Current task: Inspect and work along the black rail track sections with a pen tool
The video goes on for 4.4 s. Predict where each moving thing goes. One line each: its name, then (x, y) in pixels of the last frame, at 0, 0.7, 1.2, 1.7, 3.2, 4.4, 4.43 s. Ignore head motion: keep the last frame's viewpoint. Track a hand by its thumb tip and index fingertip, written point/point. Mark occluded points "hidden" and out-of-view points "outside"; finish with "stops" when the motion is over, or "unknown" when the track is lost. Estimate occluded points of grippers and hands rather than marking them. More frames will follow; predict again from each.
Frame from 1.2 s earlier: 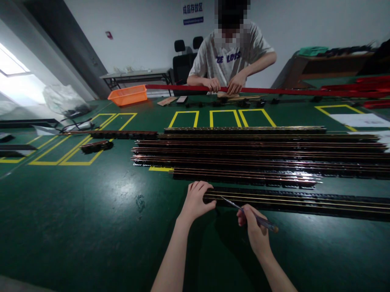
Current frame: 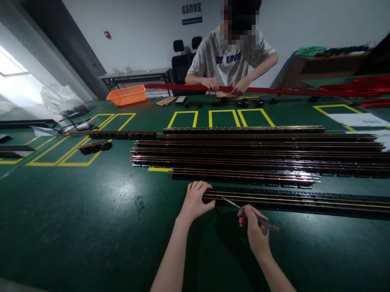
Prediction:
pen-shaped tool with metal tip: (252, 214) (255, 215) (256, 214) (263, 210) (256, 211) stops
left hand: (213, 201)/(213, 190) (213, 201)/(213, 190) (216, 202)/(217, 189) (222, 199)/(216, 190) (217, 196)/(218, 188) (212, 197)/(216, 189) (212, 197)/(216, 189)
right hand: (245, 205)/(238, 217) (249, 204)/(241, 217) (248, 203)/(242, 214) (256, 200)/(249, 211) (246, 203)/(242, 214) stops

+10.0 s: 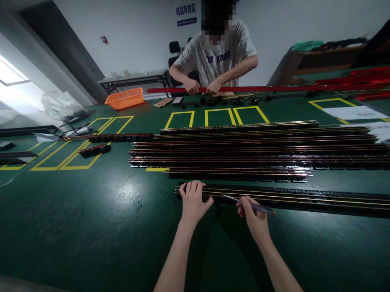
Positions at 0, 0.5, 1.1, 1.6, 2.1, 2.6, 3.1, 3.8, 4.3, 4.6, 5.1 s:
pen-shaped tool with metal tip: (249, 204) (249, 204) (249, 204) (249, 203) (249, 203) (249, 204) (249, 204) (253, 204) (259, 205) (261, 206) (257, 205)
right hand: (241, 197)/(237, 207) (242, 197)/(237, 205) (241, 197)/(237, 206) (241, 196)/(237, 206) (241, 197)/(236, 206) (242, 196)/(237, 205) (242, 197)/(237, 206) (247, 196)/(240, 205) (254, 196)/(246, 205) (256, 196)/(247, 205) (250, 195)/(244, 205)

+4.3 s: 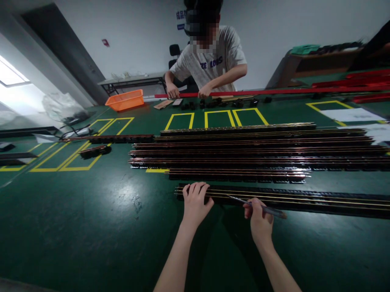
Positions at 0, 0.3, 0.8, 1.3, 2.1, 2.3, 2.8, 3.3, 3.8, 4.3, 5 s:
pen-shaped tool with metal tip: (258, 206) (261, 207) (256, 206) (249, 206) (249, 204) (249, 204) (247, 205) (254, 205) (253, 205) (250, 205) (254, 205)
black rail track with brass strips: (282, 199) (281, 199) (279, 199) (276, 199) (275, 199) (276, 199) (276, 198) (276, 199) (275, 198) (274, 198) (272, 198)
left hand: (209, 196)/(209, 187) (209, 196)/(209, 187) (206, 195)/(207, 188) (201, 195)/(203, 187) (213, 198)/(208, 188) (213, 198)/(208, 188) (211, 197)/(206, 189) (211, 197)/(206, 189) (211, 196)/(206, 189) (209, 196)/(209, 186) (203, 197)/(208, 187)
right hand: (253, 197)/(245, 206) (255, 197)/(246, 206) (249, 196)/(243, 206) (240, 199)/(236, 208) (241, 198)/(236, 208) (240, 198)/(237, 208) (239, 199)/(234, 207) (246, 197)/(240, 205) (244, 198)/(239, 207) (242, 198)/(237, 206) (245, 197)/(240, 206)

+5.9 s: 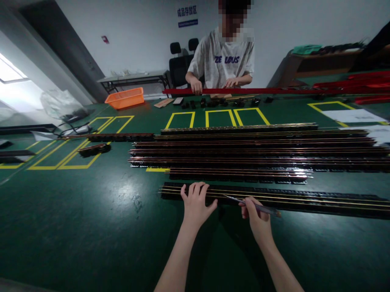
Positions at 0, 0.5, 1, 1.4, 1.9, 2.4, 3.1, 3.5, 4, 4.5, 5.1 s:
left hand: (214, 198)/(209, 187) (217, 198)/(208, 188) (215, 198)/(208, 188) (215, 198)/(208, 188) (213, 198)/(206, 187) (211, 197)/(207, 186) (209, 196)/(206, 184) stops

